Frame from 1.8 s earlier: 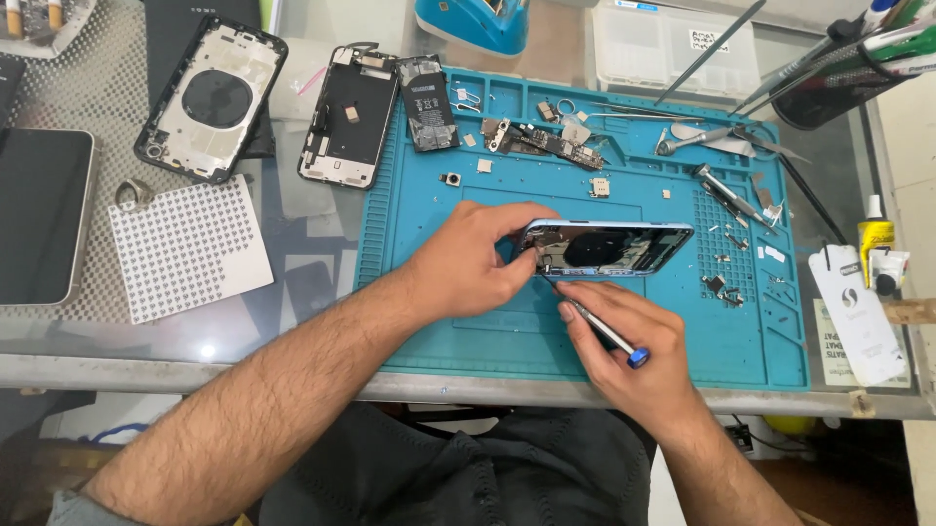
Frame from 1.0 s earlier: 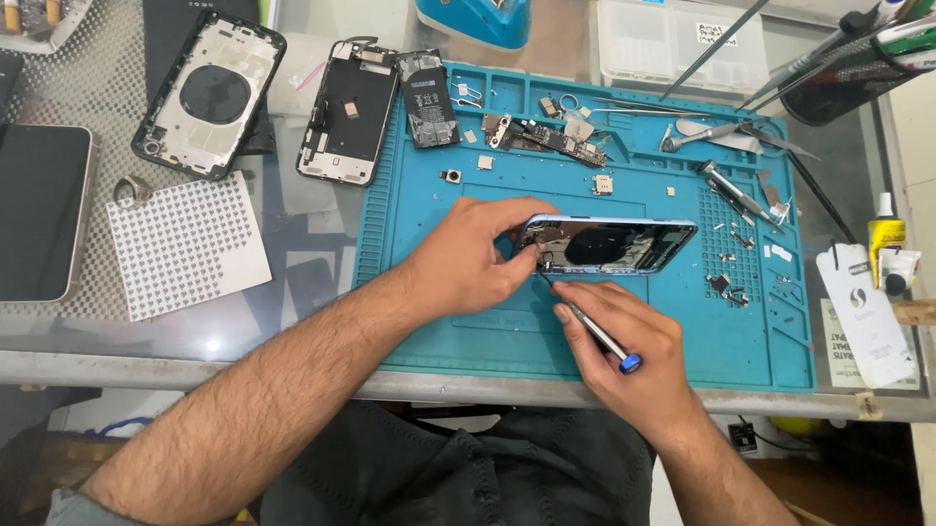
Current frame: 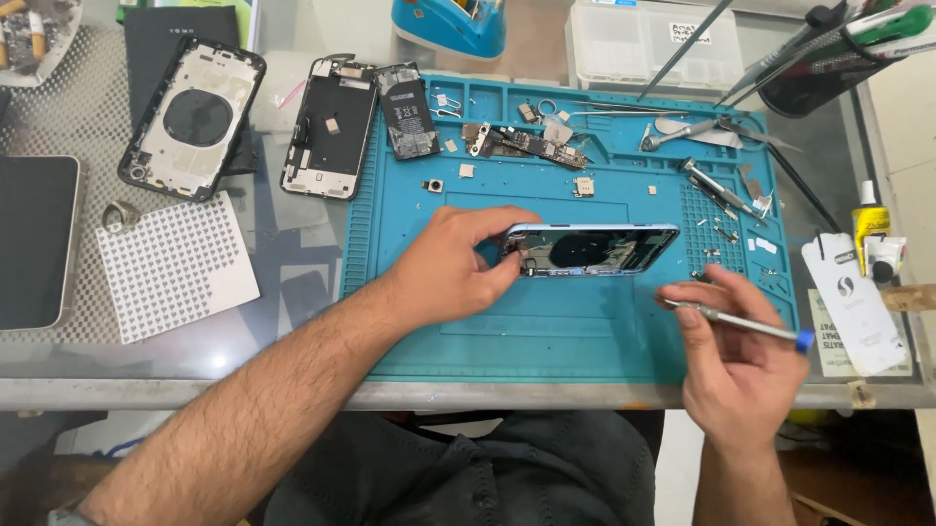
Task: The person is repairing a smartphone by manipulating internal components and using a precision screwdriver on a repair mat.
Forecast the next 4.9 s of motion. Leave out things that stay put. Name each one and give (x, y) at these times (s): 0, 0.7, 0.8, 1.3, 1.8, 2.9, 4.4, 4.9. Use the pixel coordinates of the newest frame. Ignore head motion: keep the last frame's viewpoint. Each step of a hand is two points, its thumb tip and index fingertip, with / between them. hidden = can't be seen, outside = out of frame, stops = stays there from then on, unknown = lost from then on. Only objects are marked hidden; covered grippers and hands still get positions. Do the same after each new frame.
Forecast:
blue-capped precision screwdriver: (731, 320) (745, 304) (744, 304) (741, 303) (717, 275) (713, 277) (709, 272) (706, 272)
right hand: (682, 309)/(708, 267) (712, 308)/(809, 269) (710, 311)/(806, 272) (708, 308)/(808, 267) (682, 284)/(770, 238) stops

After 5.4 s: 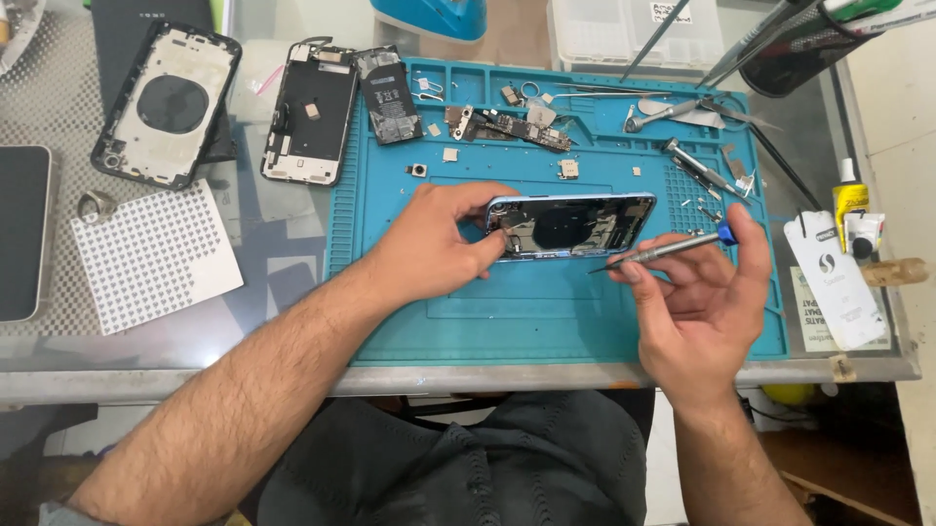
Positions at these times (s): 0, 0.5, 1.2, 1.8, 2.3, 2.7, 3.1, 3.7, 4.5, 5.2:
blue-capped precision screwdriver: (667, 250) (546, 233) (576, 229) (551, 239) (560, 235) (557, 226) (545, 231) (540, 230) (532, 231) (532, 226)
right hand: (635, 267)/(734, 210) (528, 259)/(577, 196) (551, 256)/(621, 182) (535, 265)/(582, 175) (542, 259)/(601, 168) (537, 254)/(591, 174) (526, 253)/(575, 188) (524, 252)/(571, 186) (518, 247)/(549, 193) (520, 241)/(544, 184)

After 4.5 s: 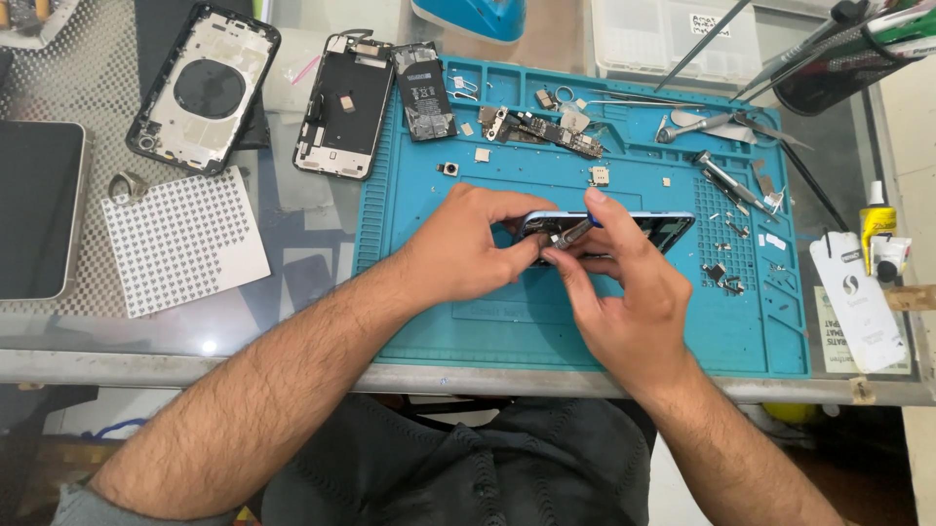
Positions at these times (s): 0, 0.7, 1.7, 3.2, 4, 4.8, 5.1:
blue-capped precision screwdriver: (572, 235) (573, 231) (575, 230) (581, 239) (753, 267) (745, 270) (756, 275)
left hand: (544, 237)/(567, 231) (546, 237)/(572, 229) (548, 237)/(569, 230) (540, 238)/(568, 232) (542, 237)/(558, 220) (536, 239)/(564, 213) (538, 239)/(567, 211)
right hand: (555, 250)/(595, 198) (557, 245)/(591, 189) (567, 236)/(593, 192) (575, 246)/(604, 211) (745, 267)/(823, 225) (727, 282)/(725, 263) (740, 284)/(731, 268)

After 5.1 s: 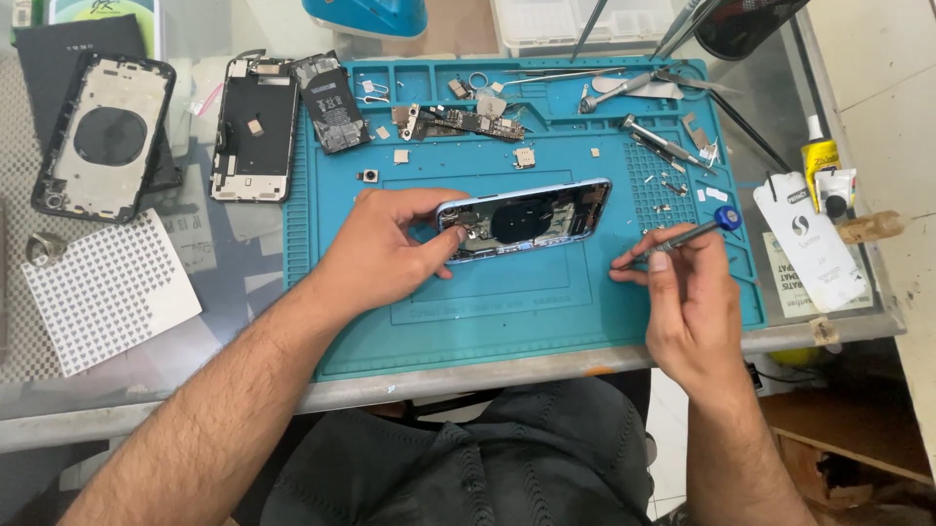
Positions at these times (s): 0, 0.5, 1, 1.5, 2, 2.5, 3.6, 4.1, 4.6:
blue-capped precision screwdriver: (679, 240) (712, 222) (706, 192) (689, 211) (682, 215) (655, 217) (652, 223) (563, 212) (534, 212)
right hand: (664, 252)/(656, 236) (676, 231)/(684, 219) (675, 206)/(792, 141) (659, 229)/(739, 169) (653, 229)/(740, 169) (627, 229)/(707, 171) (625, 234)/(703, 177) (530, 237)/(595, 161) (506, 231)/(559, 165)

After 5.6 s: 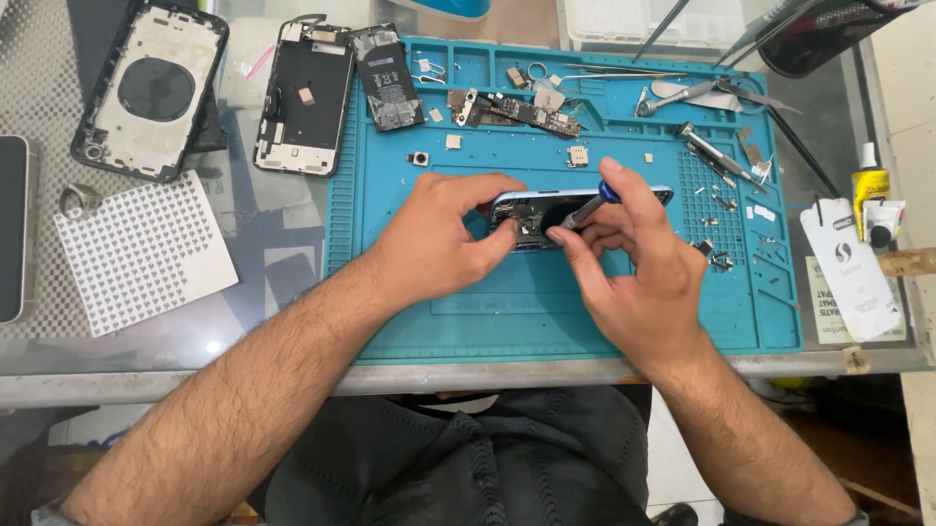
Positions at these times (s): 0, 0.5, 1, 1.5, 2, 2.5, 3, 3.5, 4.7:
right hand: (555, 232)/(609, 167) (548, 230)/(579, 171) (565, 213)/(588, 168) (580, 212)/(603, 178) (578, 214)/(606, 177) (580, 214)/(609, 177) (583, 203)/(607, 164) (598, 209)/(619, 164) (599, 205)/(610, 159)

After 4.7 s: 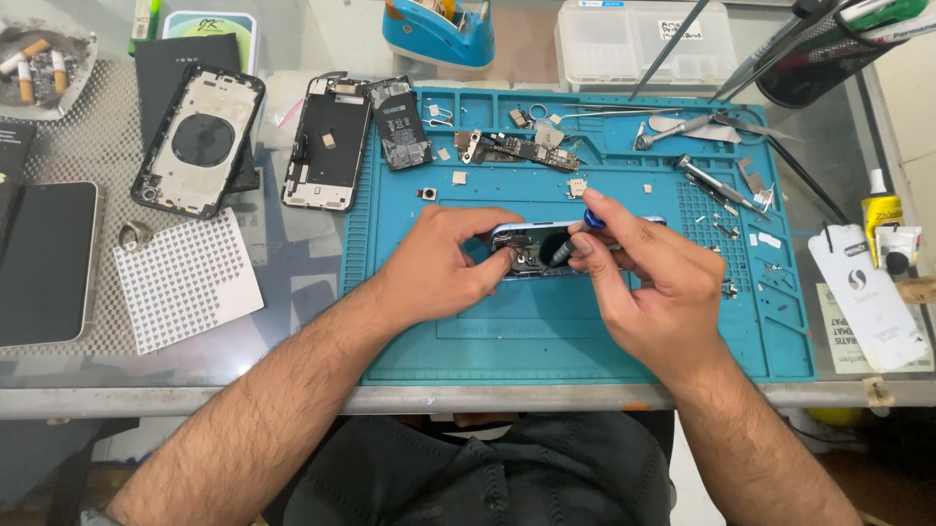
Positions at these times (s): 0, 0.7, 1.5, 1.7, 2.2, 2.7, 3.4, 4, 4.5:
blue-capped precision screwdriver: (572, 244) (566, 242) (565, 245) (564, 246) (590, 287) (542, 330) (537, 331) (585, 319) (776, 275)
right hand: (585, 236)/(592, 194) (577, 232)/(580, 191) (580, 235)/(580, 200) (560, 239)/(576, 204) (578, 290)/(623, 236) (546, 328)/(526, 292) (543, 334)/(522, 286) (591, 324)/(569, 302) (729, 289)/(796, 249)

